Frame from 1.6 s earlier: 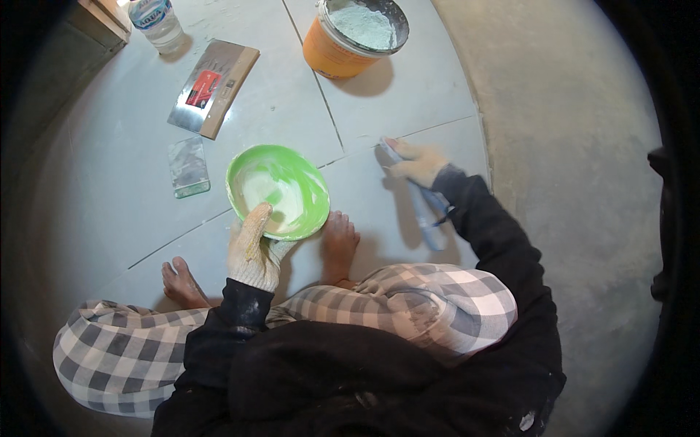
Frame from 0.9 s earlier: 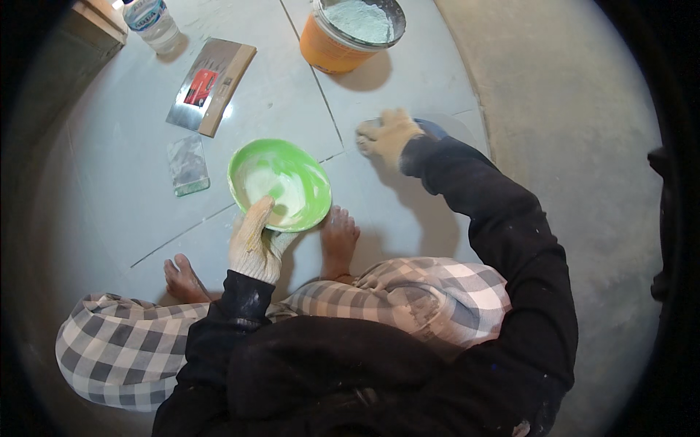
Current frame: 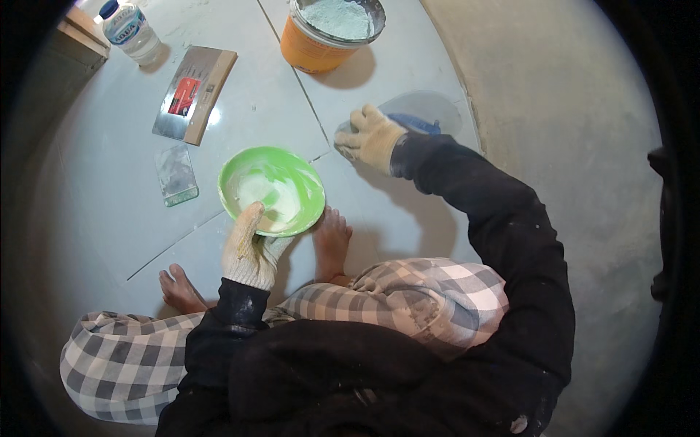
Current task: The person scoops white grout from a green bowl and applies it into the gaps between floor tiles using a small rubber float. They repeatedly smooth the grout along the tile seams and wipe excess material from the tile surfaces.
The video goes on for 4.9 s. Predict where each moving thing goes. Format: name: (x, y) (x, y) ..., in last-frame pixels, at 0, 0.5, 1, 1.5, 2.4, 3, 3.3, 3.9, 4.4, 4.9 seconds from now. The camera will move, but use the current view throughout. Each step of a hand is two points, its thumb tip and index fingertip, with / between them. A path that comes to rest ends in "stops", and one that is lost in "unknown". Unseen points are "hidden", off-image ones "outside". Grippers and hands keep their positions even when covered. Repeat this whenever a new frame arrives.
green plastic bowl: (272, 191) (262, 190) (278, 181) (283, 194) (279, 192) (285, 190) (279, 169) (268, 167) stops
blue and white rubber flip-flop: (400, 123) (431, 133) (399, 181) (363, 180) (409, 172) (336, 153) (340, 148) (441, 178) (449, 166) (469, 141)
left hand: (249, 207)/(259, 196) (246, 208)/(255, 197) (255, 187)/(252, 193) (252, 178)/(262, 177) (242, 182)/(244, 190) (277, 183)/(283, 184) (291, 184)/(272, 181) (266, 192)/(247, 183) stops
right hand: (365, 149)/(355, 146) (420, 141)/(398, 122) (377, 157)/(351, 167) (357, 205)/(323, 200) (378, 147)/(387, 148) (326, 171)/(300, 151) (319, 169)/(296, 143) (436, 145)/(418, 143) (426, 172)/(413, 152) (434, 148)/(422, 130)

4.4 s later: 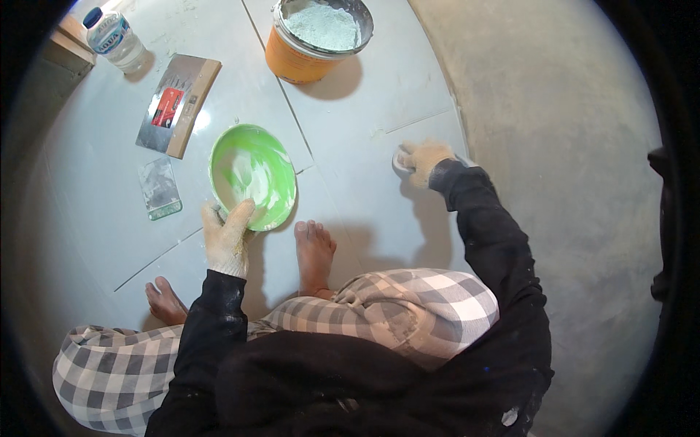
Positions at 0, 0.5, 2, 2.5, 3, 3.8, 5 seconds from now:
green plastic bowl: (253, 177) (257, 179) (254, 182) (255, 183) (261, 197) (239, 183) (247, 169)
blue and white rubber flip-flop: (439, 169) (459, 143) (477, 145) (440, 133) (446, 137) (390, 179) (319, 204)
left hand: (246, 202)/(231, 196) (251, 204)/(234, 196) (243, 203)/(233, 194) (244, 206)/(233, 191) (217, 197)/(226, 187) (217, 199)/(220, 191) (248, 216)/(222, 176)
right hand: (415, 176)/(402, 156) (423, 152)/(410, 134) (432, 149)/(426, 141) (422, 129)/(416, 111) (440, 142)/(429, 126) (362, 171)/(338, 143) (275, 212)/(250, 191)

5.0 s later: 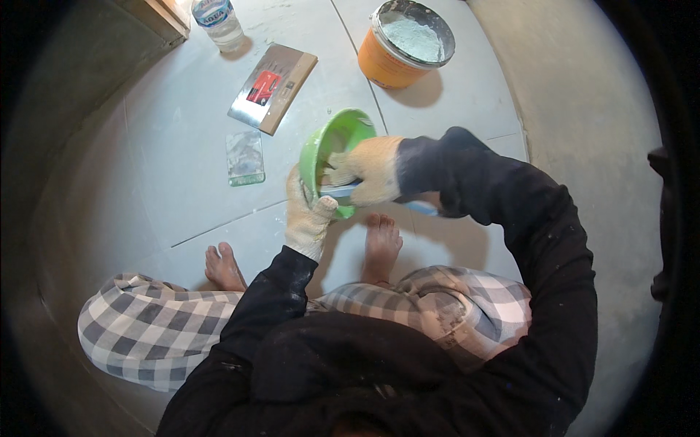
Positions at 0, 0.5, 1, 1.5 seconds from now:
green plastic bowl: (331, 156) (316, 167) (303, 180) (303, 179)
blue and white rubber flip-flop: (394, 200) (466, 212) (507, 182) (545, 147)
left hand: (327, 198)/(304, 160) (287, 184)/(294, 172) (255, 183)/(271, 170) (261, 180)/(271, 166)
right hand: (352, 200)/(329, 178) (466, 184)/(433, 176) (499, 163)/(503, 136) (508, 155)/(498, 143)

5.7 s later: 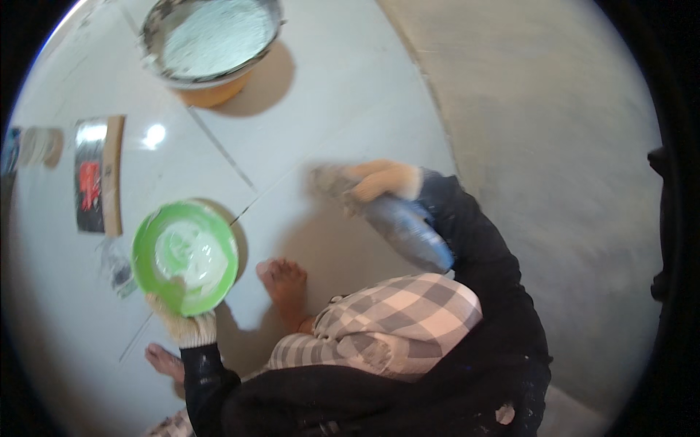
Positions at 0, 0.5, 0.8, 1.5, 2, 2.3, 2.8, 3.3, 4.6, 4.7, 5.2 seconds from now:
green plastic bowl: hidden (200, 230) (195, 235) (186, 261) (188, 260) (193, 256) (142, 274) (118, 289) (110, 331) (121, 324) (126, 322)
blue and white rubber flip-flop: (388, 217) (279, 201) (362, 186) (407, 120) (405, 142) (362, 197) (330, 223) (338, 207) (207, 278) (193, 288) (120, 300)
right hand: (358, 190)/(335, 187) (267, 226)/(236, 234) (350, 204)/(327, 188) (389, 89)/(395, 90) (388, 117)/(389, 113) (345, 166)/(342, 162) (303, 202)/(288, 178) (316, 208)/(292, 179) (217, 284)/(177, 275) (209, 291)/(169, 287) (139, 301)/(118, 308)

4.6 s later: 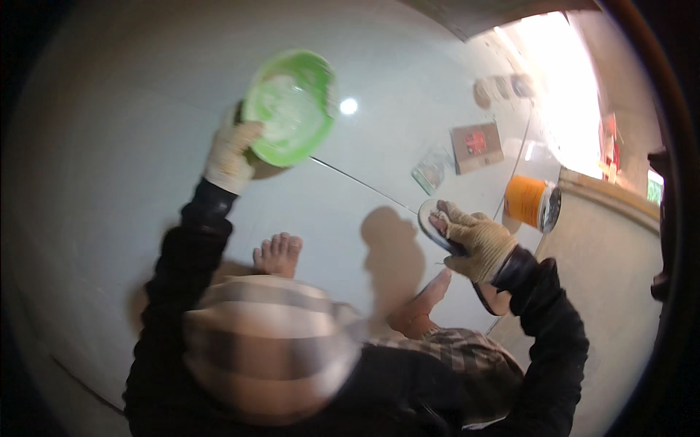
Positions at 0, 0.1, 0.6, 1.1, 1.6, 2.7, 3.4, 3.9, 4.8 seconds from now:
green plastic bowl: (289, 107) (304, 127) (306, 136) (266, 110) (209, 112) (258, 117) (213, 103) (227, 109) (292, 145)
blue and white rubber flip-flop: (465, 255) (446, 243) (389, 143) (395, 223) (344, 238) (386, 216) (372, 216) (364, 203) (351, 149)
left hand: (255, 128)/(258, 103) (278, 148)/(276, 116) (300, 163)/(278, 131) (267, 143)/(245, 109) (201, 126)/(190, 111) (243, 144)/(234, 118) (224, 124)/(200, 104) (228, 128)/(212, 109) (291, 175)/(272, 140)
right hand: (454, 263)/(435, 219) (442, 257)/(419, 211) (386, 171)/(359, 133) (368, 191)/(366, 192) (328, 225)/(325, 196) (370, 205)/(359, 172) (339, 186)/(343, 186) (350, 188)/(337, 163) (337, 165)/(316, 132)

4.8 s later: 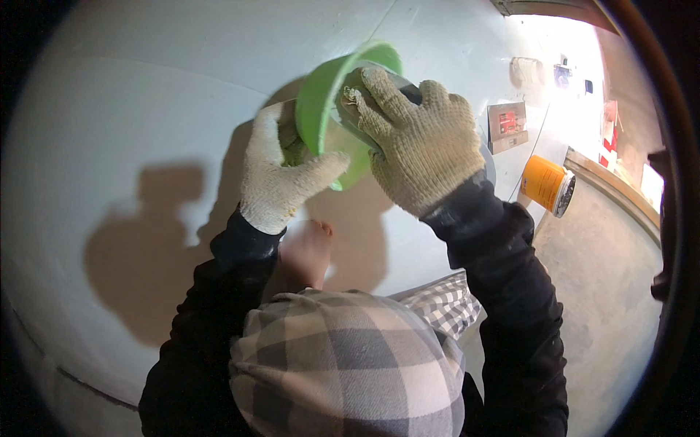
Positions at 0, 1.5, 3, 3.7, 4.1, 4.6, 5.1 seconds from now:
green plastic bowl: (334, 113) (289, 78) (281, 68) (191, 60) (272, 72) (382, 121) (146, 62)
blue and white rubber flip-flop: (413, 126) (474, 237) (433, 226) (453, 163) (489, 253) (414, 209) (423, 198)
left hand: (337, 155)/(301, 103) (284, 123)/(247, 73) (257, 109)/(244, 74) (173, 120)/(160, 89) (250, 128)/(227, 78) (368, 170)/(345, 122) (132, 113)/(125, 86)
right hand: (393, 142)/(369, 98) (456, 218)/(449, 194) (416, 205)/(421, 177) (404, 178)/(373, 147) (469, 241)/(459, 215) (415, 221)/(401, 173) (395, 179)/(382, 139)

